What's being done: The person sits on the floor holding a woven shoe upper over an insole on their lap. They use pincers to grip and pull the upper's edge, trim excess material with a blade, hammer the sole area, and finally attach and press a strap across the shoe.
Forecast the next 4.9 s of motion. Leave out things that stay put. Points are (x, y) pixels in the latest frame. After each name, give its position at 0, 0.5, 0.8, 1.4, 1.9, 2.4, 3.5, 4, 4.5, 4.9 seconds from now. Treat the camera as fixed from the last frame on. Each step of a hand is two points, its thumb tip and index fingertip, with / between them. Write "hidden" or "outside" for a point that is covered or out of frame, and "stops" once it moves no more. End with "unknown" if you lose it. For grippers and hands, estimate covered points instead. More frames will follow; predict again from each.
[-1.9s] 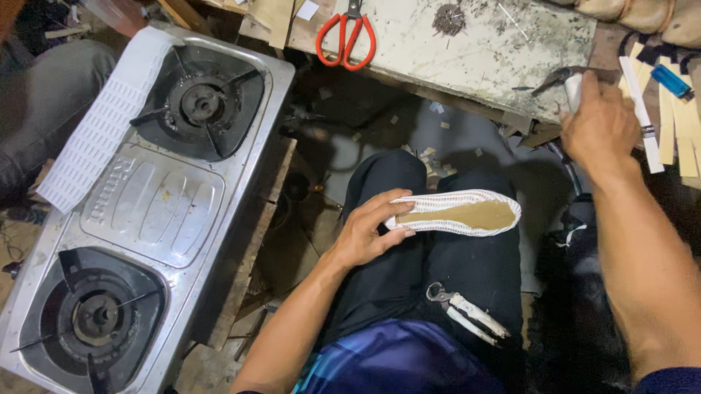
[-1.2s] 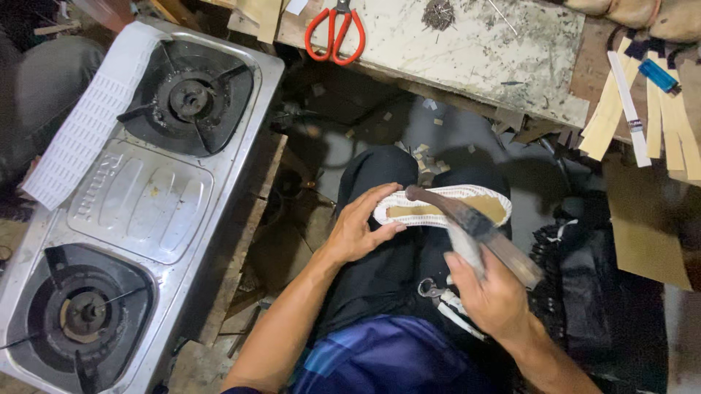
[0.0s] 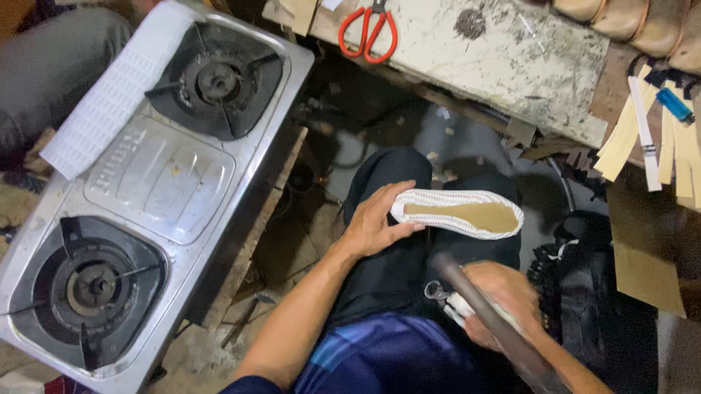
white woven shoe on a last: (457, 213) (461, 211) (457, 209) (459, 213) (459, 217) (458, 219) (456, 240) (452, 241) (452, 235) (451, 202)
hammer with white wrapped handle: (493, 317) (452, 229) (473, 276) (481, 264) (470, 255) (497, 254) (588, 324) (455, 320) (490, 331) (532, 352)
left hand: (414, 228)/(410, 183) (422, 220)/(413, 172) (418, 215)/(413, 174) (419, 226)/(410, 182) (418, 232)/(408, 187) (411, 236)/(420, 187) (427, 237)/(445, 211) (423, 247)/(444, 211) (421, 243)/(445, 204) (443, 222)/(442, 183)
right hand: (445, 310)/(448, 286) (439, 245)/(446, 219) (436, 254)/(446, 236) (453, 270)/(463, 250) (444, 263)/(449, 249) (485, 274)/(496, 255) (536, 304)/(549, 291) (452, 324)/(467, 310) (479, 344)/(485, 322) (492, 358)/(495, 338)

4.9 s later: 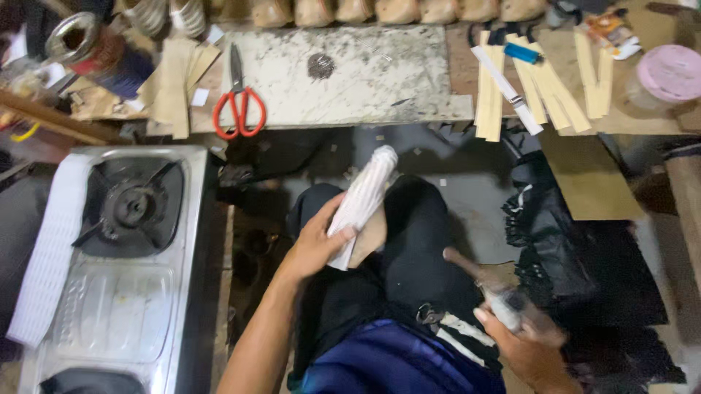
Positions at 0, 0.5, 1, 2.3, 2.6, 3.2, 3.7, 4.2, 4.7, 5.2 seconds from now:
white woven shoe on a last: (364, 208) (346, 186) (316, 212) (331, 205) (336, 207) (299, 231) (357, 227) (377, 235) (394, 275) (423, 266)
hammer with white wrapped handle: (504, 306) (543, 338) (453, 225) (442, 126) stops
pincers with white handles: (455, 331) (455, 331) (455, 331) (422, 306) (401, 305) (407, 282) (358, 88) (368, 92) (367, 111) (367, 111)
white strap with dark stripes: (507, 90) (507, 90) (507, 90) (507, 90) (507, 90) (507, 90) (507, 90) (507, 90) (502, 87) (512, 75)
left hand: (359, 230)/(354, 193) (323, 188)/(371, 197) (293, 208)/(336, 205) (321, 208)/(353, 202) (332, 221)/(350, 208) (293, 237)/(321, 230) (341, 256)/(333, 208) (359, 268)/(356, 231) (374, 298)/(386, 259) (434, 313)/(402, 245)
right hand: (473, 326)/(469, 307) (588, 367)/(584, 333) (447, 249)/(466, 215) (423, 331)/(428, 312) (411, 327)/(390, 312) (405, 291)/(401, 268) (369, 100)/(360, 75) (385, 117)/(386, 94) (503, 103)/(511, 90) (512, 99)/(517, 92)

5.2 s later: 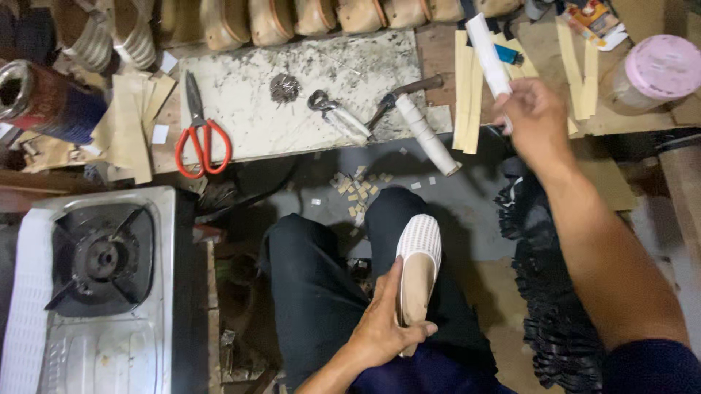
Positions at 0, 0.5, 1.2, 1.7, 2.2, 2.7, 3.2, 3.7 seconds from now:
white woven shoe on a last: (416, 279) (421, 284) (422, 288) (422, 288) (422, 288) (422, 288) (393, 291) (361, 300)
white strap with dark stripes: (492, 68) (447, 228) (458, 253) (419, 282) (419, 292) (417, 296) (390, 305) (357, 319)
left hand: (432, 330)/(394, 258) (440, 328)/(410, 262) (390, 310)/(397, 261) (384, 267)/(396, 262) (385, 295)/(388, 302) (393, 300)/(395, 311) (367, 304)/(374, 302) (346, 321)/(357, 307)
right hand: (494, 93)/(499, 85) (445, 250)/(441, 239) (445, 262)/(438, 255) (459, 310)/(449, 297) (458, 314)/(450, 314) (443, 316)/(443, 320) (416, 319)/(420, 320) (390, 325)/(398, 328)

